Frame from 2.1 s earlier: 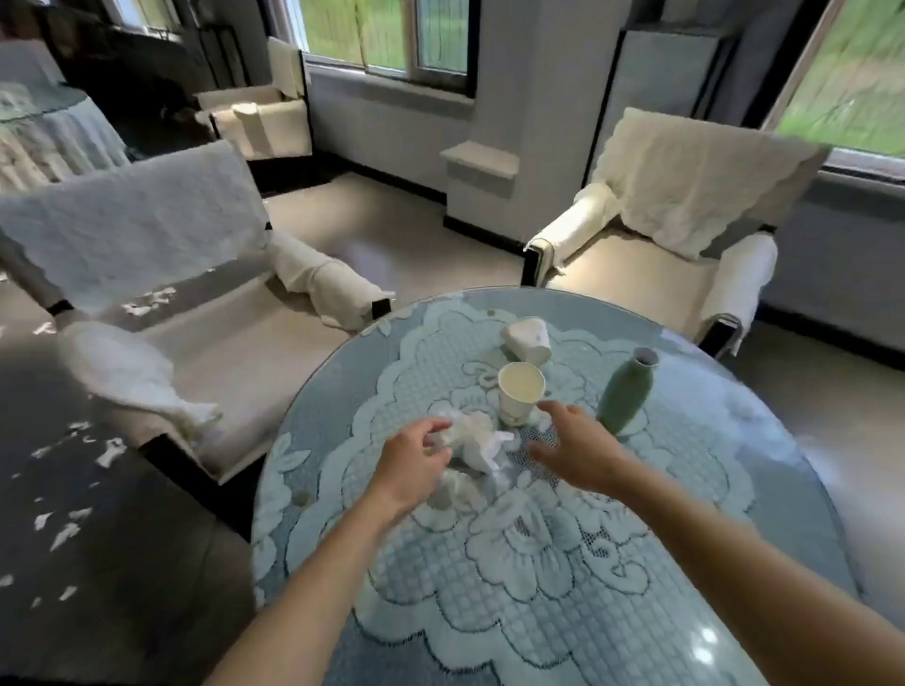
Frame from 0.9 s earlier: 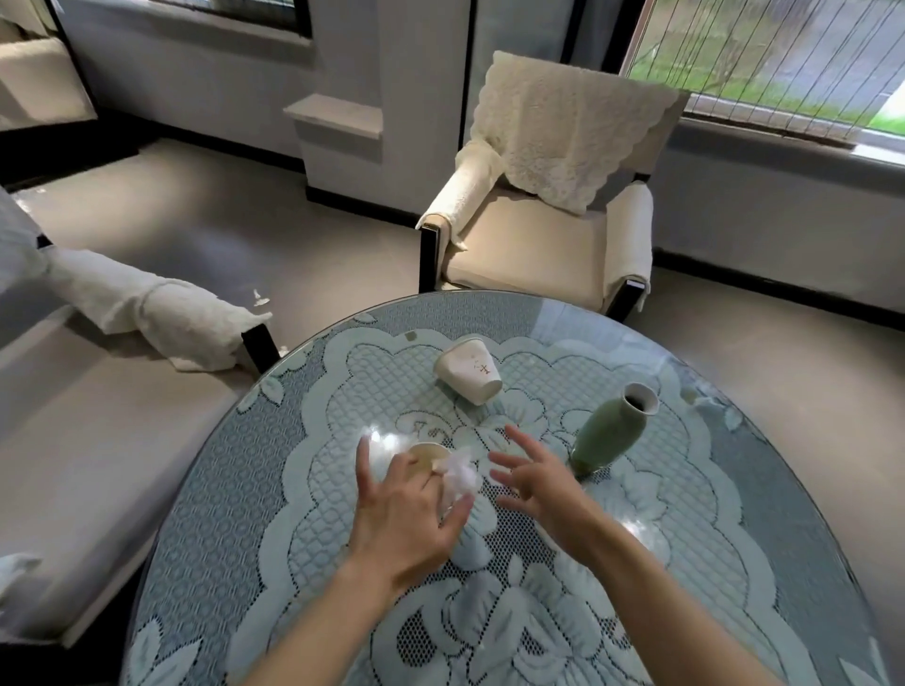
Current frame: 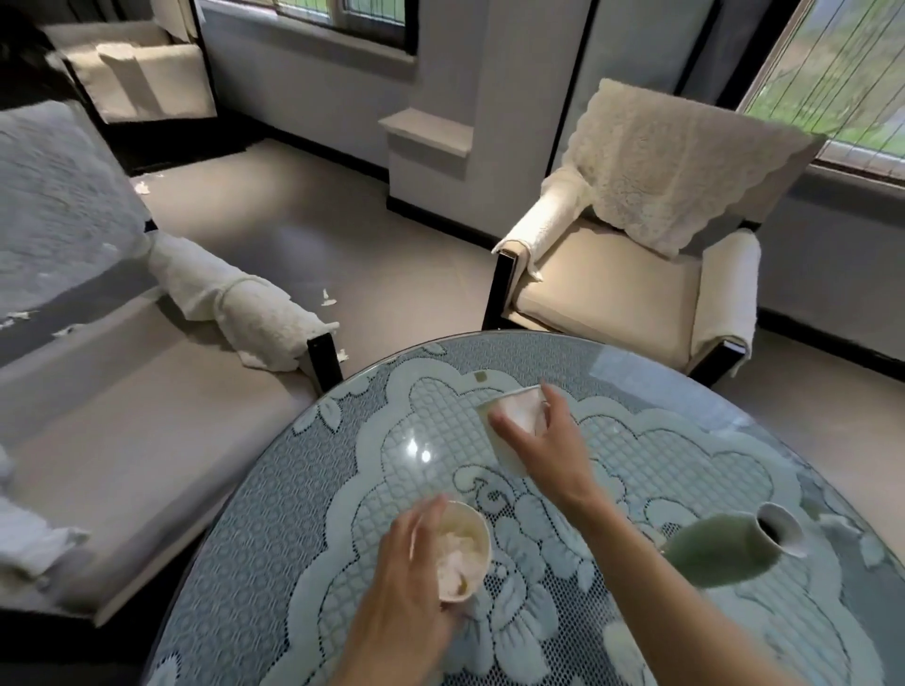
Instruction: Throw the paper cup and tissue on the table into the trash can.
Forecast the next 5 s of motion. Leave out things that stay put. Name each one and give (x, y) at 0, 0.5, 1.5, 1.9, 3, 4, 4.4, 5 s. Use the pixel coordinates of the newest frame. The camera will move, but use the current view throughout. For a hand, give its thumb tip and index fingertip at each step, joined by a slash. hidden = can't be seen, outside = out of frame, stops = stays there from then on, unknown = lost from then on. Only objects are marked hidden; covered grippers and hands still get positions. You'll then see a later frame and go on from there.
white paper cup: (455, 552) (237, 647) outside outside outside outside outside outside
crumpled white tissue: (454, 564) (240, 657) outside outside outside hidden hidden hidden
dented white paper cup: (516, 421) (384, 611) outside outside outside outside outside outside
left hand: (474, 594)/(442, 500) outside/(193, 565) outside outside outside outside outside outside
right hand: (490, 415)/(533, 381) (346, 611)/(413, 475) outside outside outside outside outside outside

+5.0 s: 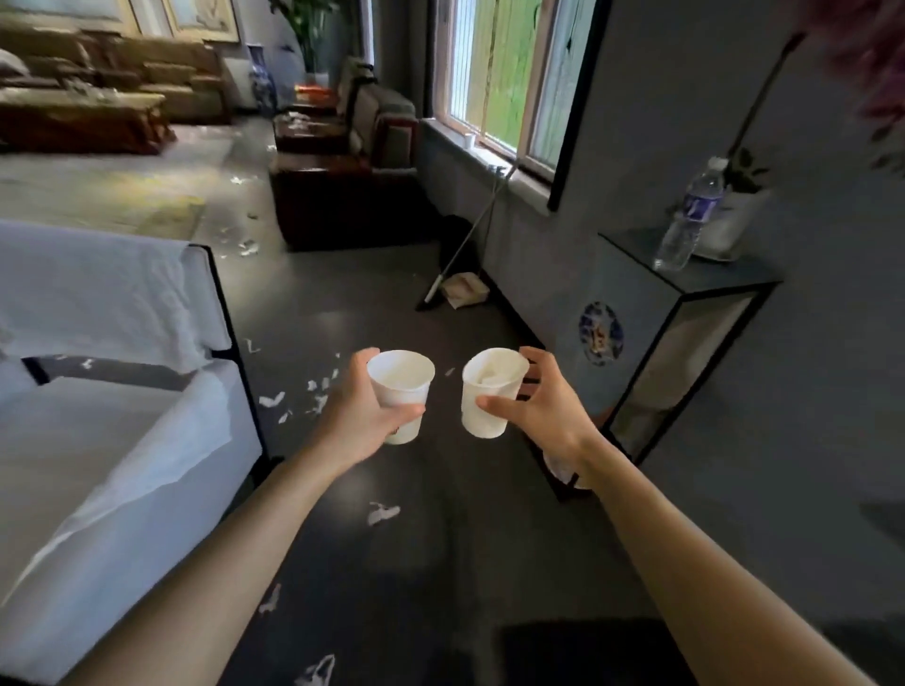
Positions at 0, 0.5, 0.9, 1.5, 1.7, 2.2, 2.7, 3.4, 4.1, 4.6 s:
white paper cup: (400, 392) (392, 217) (396, 168) (395, 141) (406, 145) (442, 181) hidden hidden hidden hidden
crumpled white tissue: hidden hidden hidden (397, 141) (406, 145) (442, 181) hidden hidden hidden hidden
dented white paper cup: (491, 390) (437, 215) (429, 168) (419, 152) (425, 154) (451, 188) hidden hidden hidden hidden
left hand: (420, 406)/(377, 349) (402, 218)/(378, 198) (403, 168)/(387, 156) (399, 144)/(392, 135) (407, 147)/(406, 140) (443, 181)/(444, 181) (450, 203)/(457, 202) (446, 113)/(454, 114) (361, 127)/(368, 124) (388, 148)/(394, 141)
right hand: (476, 397)/(520, 343) (428, 213)/(444, 197) (424, 167)/(437, 158) (414, 149)/(428, 148) (420, 151)/(435, 154) (447, 186)/(458, 190) (453, 205)/(462, 205) (444, 115)/(455, 119) (343, 123)/(339, 125) (365, 134)/(357, 134)

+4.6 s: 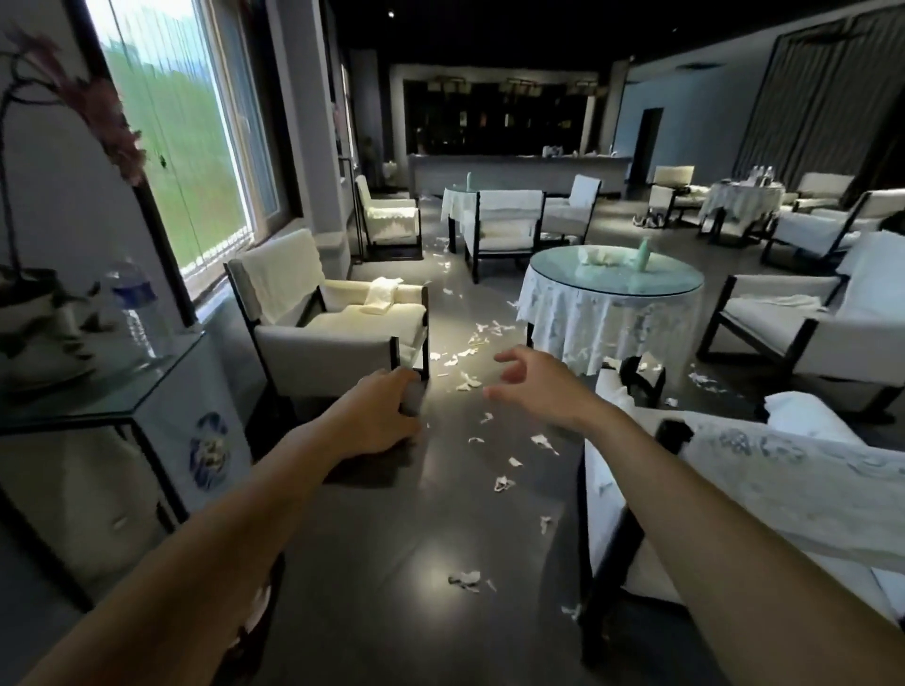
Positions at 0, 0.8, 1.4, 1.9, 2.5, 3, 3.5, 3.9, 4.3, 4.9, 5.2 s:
twisted white tissue: hidden hidden (600, 251) (600, 251) (600, 251) (600, 251) (609, 248) (623, 250) (623, 244) (604, 265) (596, 266)
crumpled white tissue: hidden (635, 255) (635, 255) (635, 255) (635, 255) (635, 255) (635, 255) (630, 255) (628, 250) (606, 272) (601, 271)
left hand: (427, 421)/(420, 372) (483, 239)/(483, 224) (509, 223)/(513, 214) (558, 223)/(562, 217) (582, 251)/(588, 251) (580, 238)/(585, 237) (590, 238)/(594, 235) (601, 242)/(605, 238) (601, 241)/(605, 236) (602, 244)/(609, 244) (587, 259)/(604, 249)
right hand: (479, 392)/(491, 357) (501, 237)/(514, 228) (530, 225)/(543, 222) (576, 225)/(588, 225) (604, 234)/(610, 239) (601, 245)/(610, 242) (615, 245)/(620, 247) (627, 250)/(630, 250) (628, 243)/(631, 241) (607, 262)/(609, 266) (585, 265)/(602, 266)

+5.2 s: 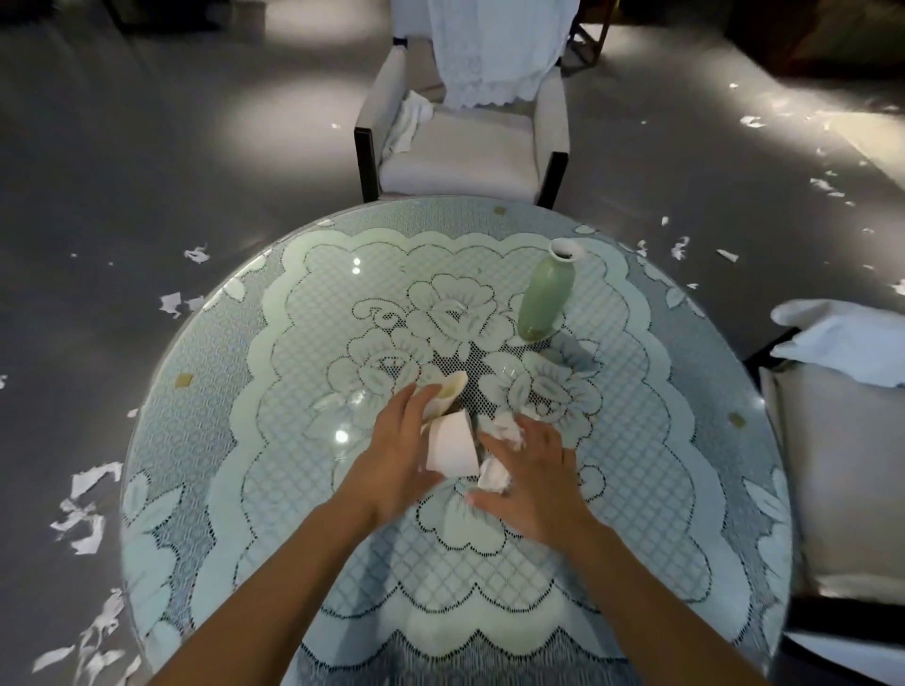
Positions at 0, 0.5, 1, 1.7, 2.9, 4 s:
flattened white paper cup: (444, 395) (337, 390) (182, 524) (585, 514) hidden hidden
squashed white paper cup: (451, 444) (372, 427) (244, 561) (629, 614) hidden hidden
twisted white tissue: (496, 455) (504, 446) (393, 639) outside hidden hidden
crumpled white tissue: (499, 441) (503, 442) (399, 620) (760, 671) hidden hidden
left hand: (454, 480)/(432, 383) (374, 460)/(332, 392) (243, 625)/(156, 561) outside/(611, 581) unknown
right hand: (462, 494)/(478, 427) (490, 441)/(488, 444) outside/(395, 617) outside unknown

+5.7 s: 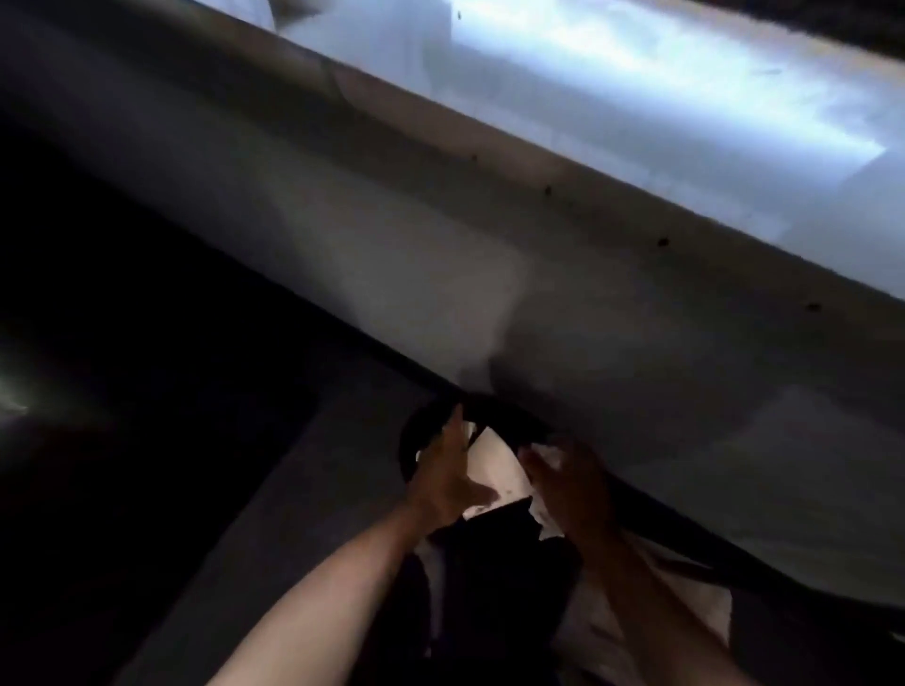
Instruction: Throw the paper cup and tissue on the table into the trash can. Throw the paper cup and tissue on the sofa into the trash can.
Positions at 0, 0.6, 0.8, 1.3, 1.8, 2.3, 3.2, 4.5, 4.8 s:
crumpled white tissue: (544, 495) (483, 486) (483, 486) hidden hidden hidden hidden hidden hidden
left hand: (500, 494)/(458, 408) (416, 440)/(402, 398) (262, 496)/(253, 399) unknown
right hand: (524, 451)/(530, 463) (490, 459)/(494, 415) (398, 477)/(429, 407) unknown

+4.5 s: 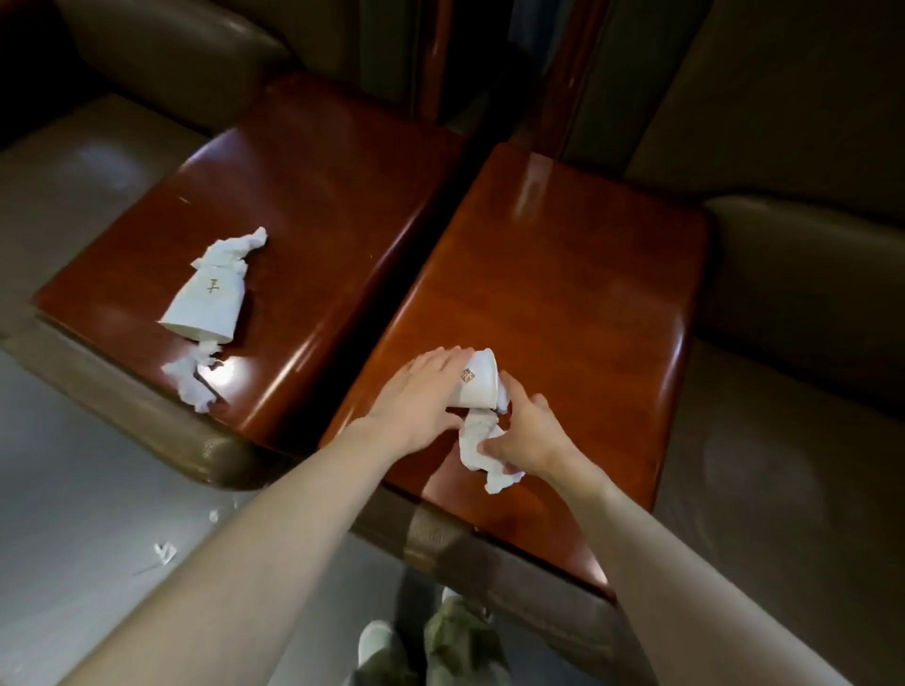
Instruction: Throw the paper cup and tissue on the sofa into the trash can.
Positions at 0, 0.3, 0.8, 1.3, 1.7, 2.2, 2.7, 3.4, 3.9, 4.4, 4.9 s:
white paper cup with red logo: (475, 379) (409, 393) (396, 360) (374, 370) (284, 355) (71, 359) (85, 313) (155, 282) (128, 252) (96, 263) (65, 285)
crumpled white tissue: (485, 450) (485, 413) (392, 341) (377, 375) (286, 368) (76, 369) (74, 322) (148, 285) (127, 254) hidden hidden
small tissue scrap: (503, 400) (503, 400) (503, 400) (503, 400) (446, 382) (267, 361) hidden hidden hidden hidden hidden
flattened paper cup with logo: (206, 303) (206, 303) (206, 303) (206, 303) (206, 303) (206, 303) (206, 303) (208, 254) (177, 246) (134, 256) (102, 285)
torn white tissue strip: (192, 376) (192, 376) (192, 376) (192, 376) (192, 376) (192, 376) (204, 341) hidden hidden hidden hidden
twisted white tissue: (233, 249) (233, 249) (233, 249) (233, 249) (233, 249) (233, 249) (233, 249) (227, 237) (192, 253) (151, 255) (122, 283)
left hand: (466, 418)/(471, 336) (407, 427)/(397, 359) (402, 399)/(373, 317) (395, 413)/(366, 347) (321, 385)/(278, 350) (121, 368)/(76, 364) (98, 339)/(68, 297) (152, 309)/(136, 262) (151, 284)/(117, 208) (127, 276)/(122, 240) (94, 306)/(92, 266)
right hand: (481, 446)/(497, 368) (502, 403)/(496, 395) (409, 344)/(412, 365) (423, 310)/(410, 287) (436, 383)/(440, 370) (261, 351)/(251, 346) (199, 343)/(210, 324) (215, 207)/(236, 213) (191, 221)/(196, 221) (157, 200)/(158, 201) (107, 288)/(107, 282)

